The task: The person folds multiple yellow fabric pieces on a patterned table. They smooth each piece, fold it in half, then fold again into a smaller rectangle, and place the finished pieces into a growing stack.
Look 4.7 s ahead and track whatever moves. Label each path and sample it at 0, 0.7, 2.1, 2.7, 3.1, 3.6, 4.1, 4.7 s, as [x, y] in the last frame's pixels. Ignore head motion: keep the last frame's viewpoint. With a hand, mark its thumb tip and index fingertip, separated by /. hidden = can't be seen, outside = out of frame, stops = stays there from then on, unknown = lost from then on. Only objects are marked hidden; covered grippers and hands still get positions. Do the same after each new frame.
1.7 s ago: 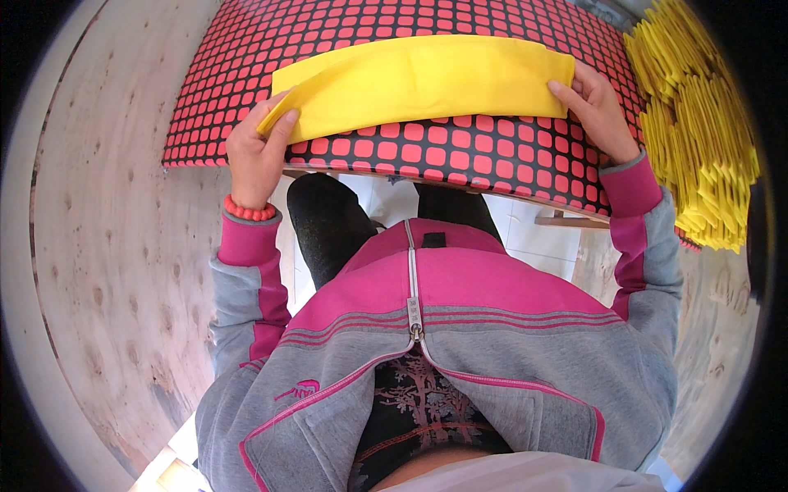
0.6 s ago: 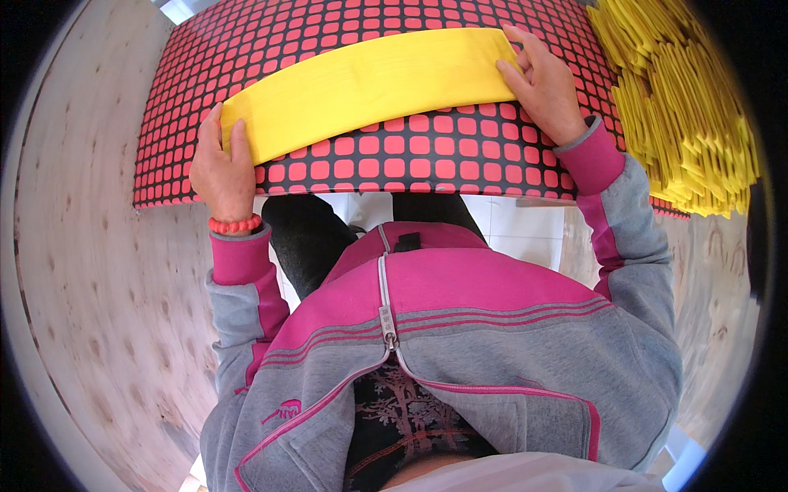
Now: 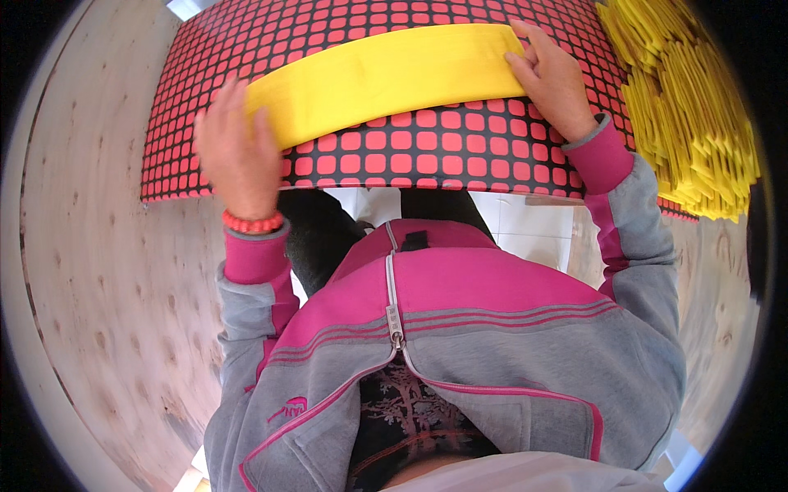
folded yellow fabric bag: [384, 74] [370, 79] [390, 74] [387, 75] [366, 84] stops
left hand: [264, 107]/[248, 80] [412, 101]/[395, 55] [410, 97]/[392, 56] [408, 95]/[393, 56] [411, 96]/[398, 55] [322, 151]/[307, 142] [287, 166]/[267, 158] [294, 162]/[278, 158]
right hand: [512, 55]/[513, 23] [521, 55]/[524, 25] [456, 142]/[464, 101] [490, 119]/[515, 101] [459, 76]/[453, 52] [430, 81]/[412, 43] [424, 87]/[412, 43] [416, 90]/[414, 43]

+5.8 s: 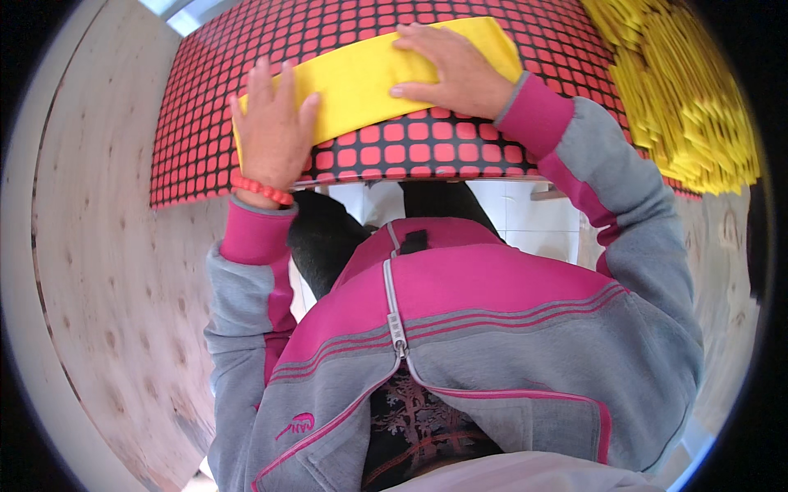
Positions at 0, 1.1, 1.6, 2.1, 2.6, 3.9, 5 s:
folded yellow fabric bag: [367, 81] [382, 67] [371, 70] [371, 72] [363, 142] [318, 23] [333, 64]
left hand: [314, 99]/[285, 67] [297, 102]/[268, 71] [368, 91]/[351, 54] [250, 124]/[233, 97] [337, 187]/[369, 172] [290, 57]/[299, 46] [338, 137]/[319, 90]
right hand: [400, 90]/[402, 42] [474, 33]/[479, 15] [388, 54]/[386, 33] [466, 36]/[468, 14] [460, 132]/[468, 112] outside [290, 84]/[275, 70]

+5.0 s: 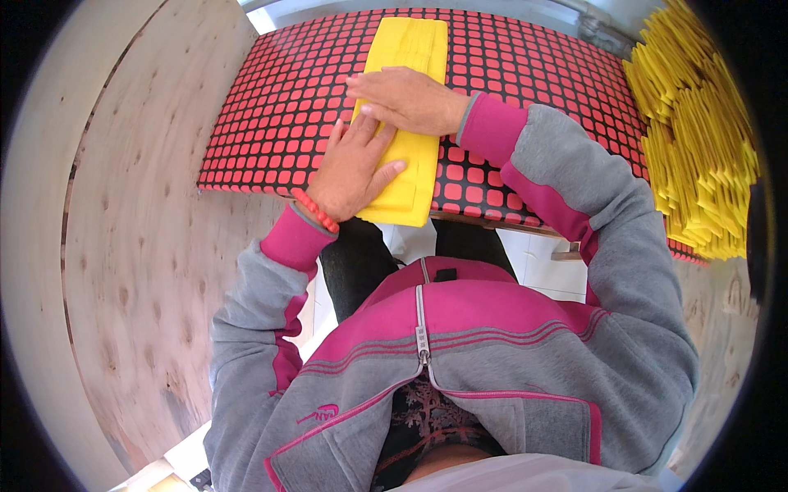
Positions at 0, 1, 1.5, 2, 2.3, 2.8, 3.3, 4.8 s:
folded yellow fabric bag: [405, 98] [402, 102] [386, 103] [290, 86] [284, 93] [277, 112] stops
left hand: [401, 165]/[392, 119] [380, 207]/[411, 180] [368, 204]/[392, 179] [261, 153]/[275, 131] [261, 163]/[268, 138] [333, 313]/[323, 292] [334, 374]/[334, 361] [334, 362]/[331, 367]
right hand: [368, 107]/[354, 90] [394, 43]/[387, 28] [429, 3]/outside [437, 14]/[445, 2] [436, 16]/[445, 6] [448, 12]/[453, 6] [432, 31]/[439, 18] [437, 41]/[443, 32]

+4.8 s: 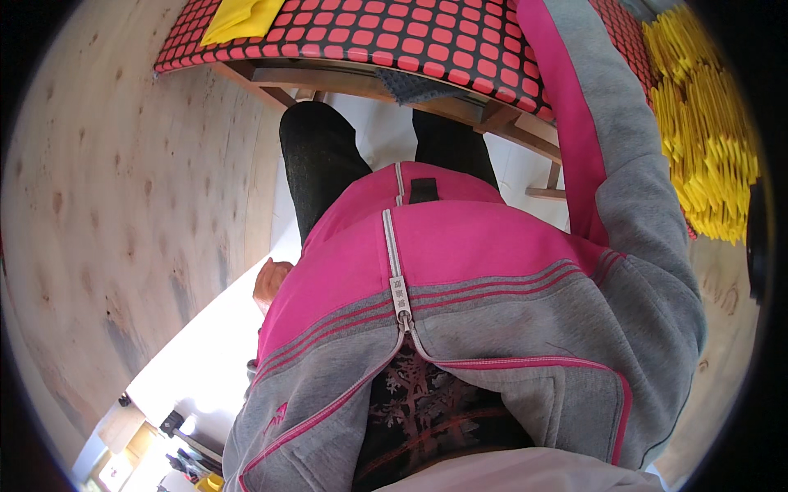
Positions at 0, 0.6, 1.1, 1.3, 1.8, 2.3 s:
black rubber camera cover: hidden hidden hidden hidden [293, 151] [413, 98]
left hand: [292, 272]/[288, 279] [282, 261]/[285, 251] [320, 38]/[302, 24] [316, 44]/[298, 27] [265, 180]/[277, 135] [346, 170]/[340, 22]
right hand: outside [461, 199]/[444, 188] [438, 193]/[425, 175] [436, 179]/[426, 157] [415, 183]/[395, 134] [442, 166]/[457, 38]

